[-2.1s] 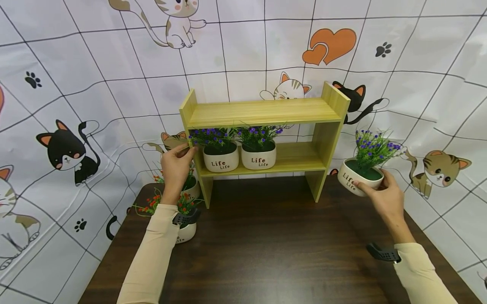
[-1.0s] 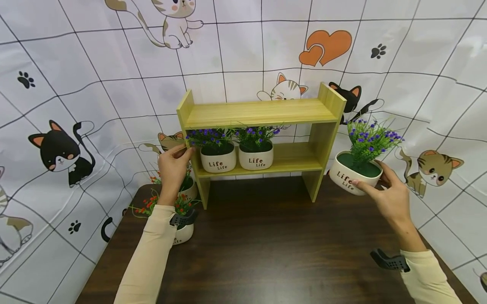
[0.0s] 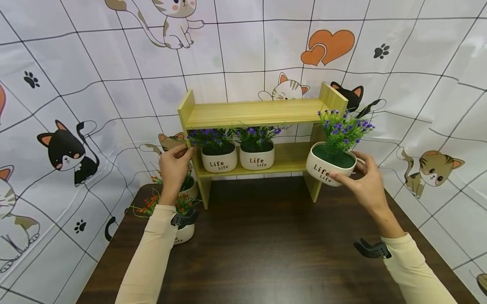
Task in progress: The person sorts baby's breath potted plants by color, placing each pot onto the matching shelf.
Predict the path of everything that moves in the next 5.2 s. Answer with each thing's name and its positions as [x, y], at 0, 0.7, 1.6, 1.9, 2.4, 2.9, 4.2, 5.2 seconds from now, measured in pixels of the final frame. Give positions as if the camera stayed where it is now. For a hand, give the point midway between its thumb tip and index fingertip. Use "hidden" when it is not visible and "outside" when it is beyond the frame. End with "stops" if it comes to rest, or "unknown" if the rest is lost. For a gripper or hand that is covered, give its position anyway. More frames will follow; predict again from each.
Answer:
white pot with purple flowers: [333, 155] [316, 153] [305, 150] [302, 148] [301, 148] stops
right hand: [338, 162] [321, 158] [310, 153] [309, 151] [307, 150] [305, 147] [307, 150] [329, 145]

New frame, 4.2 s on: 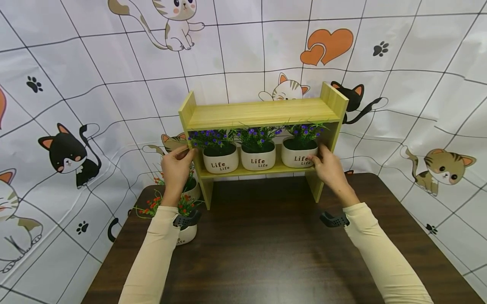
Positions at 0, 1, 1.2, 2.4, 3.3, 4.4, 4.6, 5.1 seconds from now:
left hand: [191, 147] [190, 147] [190, 147] [169, 157] [131, 205] [167, 226] stops
right hand: [308, 150] [331, 145] [325, 145] [325, 151] stops

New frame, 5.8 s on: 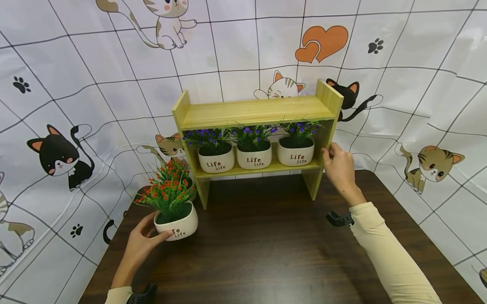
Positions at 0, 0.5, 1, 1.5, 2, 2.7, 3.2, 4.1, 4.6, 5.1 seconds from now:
white pot with orange-red flowers: [174, 212] [181, 200] [189, 187] [202, 171] [213, 157] [235, 131] [252, 107] [278, 80] [282, 81] [280, 87]
left hand: [165, 218] [171, 207] [178, 194] [190, 179] [199, 166] [221, 140] [236, 118] [263, 88] [267, 88] [265, 94]

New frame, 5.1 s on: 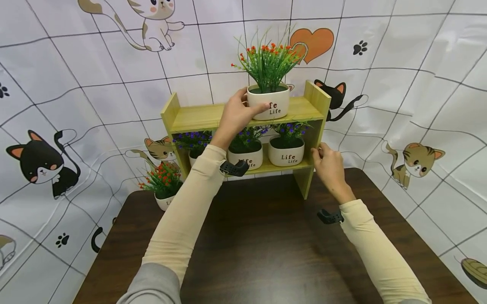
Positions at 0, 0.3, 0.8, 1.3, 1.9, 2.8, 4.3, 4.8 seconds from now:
left hand: [255, 95] [254, 95] [254, 96] [246, 93] [235, 91] [179, 111] [140, 189] [144, 197]

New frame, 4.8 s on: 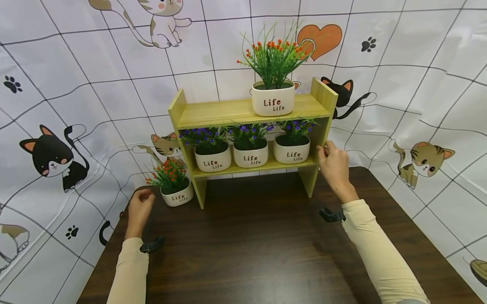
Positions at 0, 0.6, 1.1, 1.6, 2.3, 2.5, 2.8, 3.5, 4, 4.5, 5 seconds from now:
white pot with orange-red flowers: [174, 184] [175, 183] [176, 185] [177, 185] [174, 182] [173, 179] [168, 172] [159, 158] [156, 151] [160, 143] [170, 131]
left hand: [150, 192] [164, 191] [169, 192] [169, 192] [168, 189] [163, 187] [158, 181] [150, 168] [143, 161] [146, 153] [156, 143]

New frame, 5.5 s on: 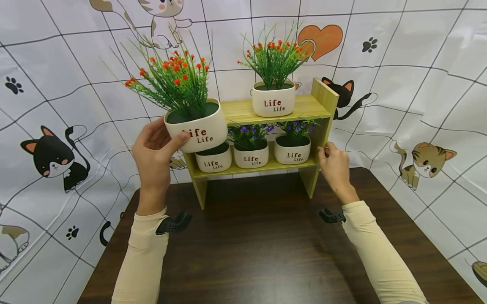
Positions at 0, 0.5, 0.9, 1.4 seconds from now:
white pot with orange-red flowers: [191, 112] [208, 99] [216, 89] hidden
left hand: [178, 124] [193, 109] [200, 98] unknown

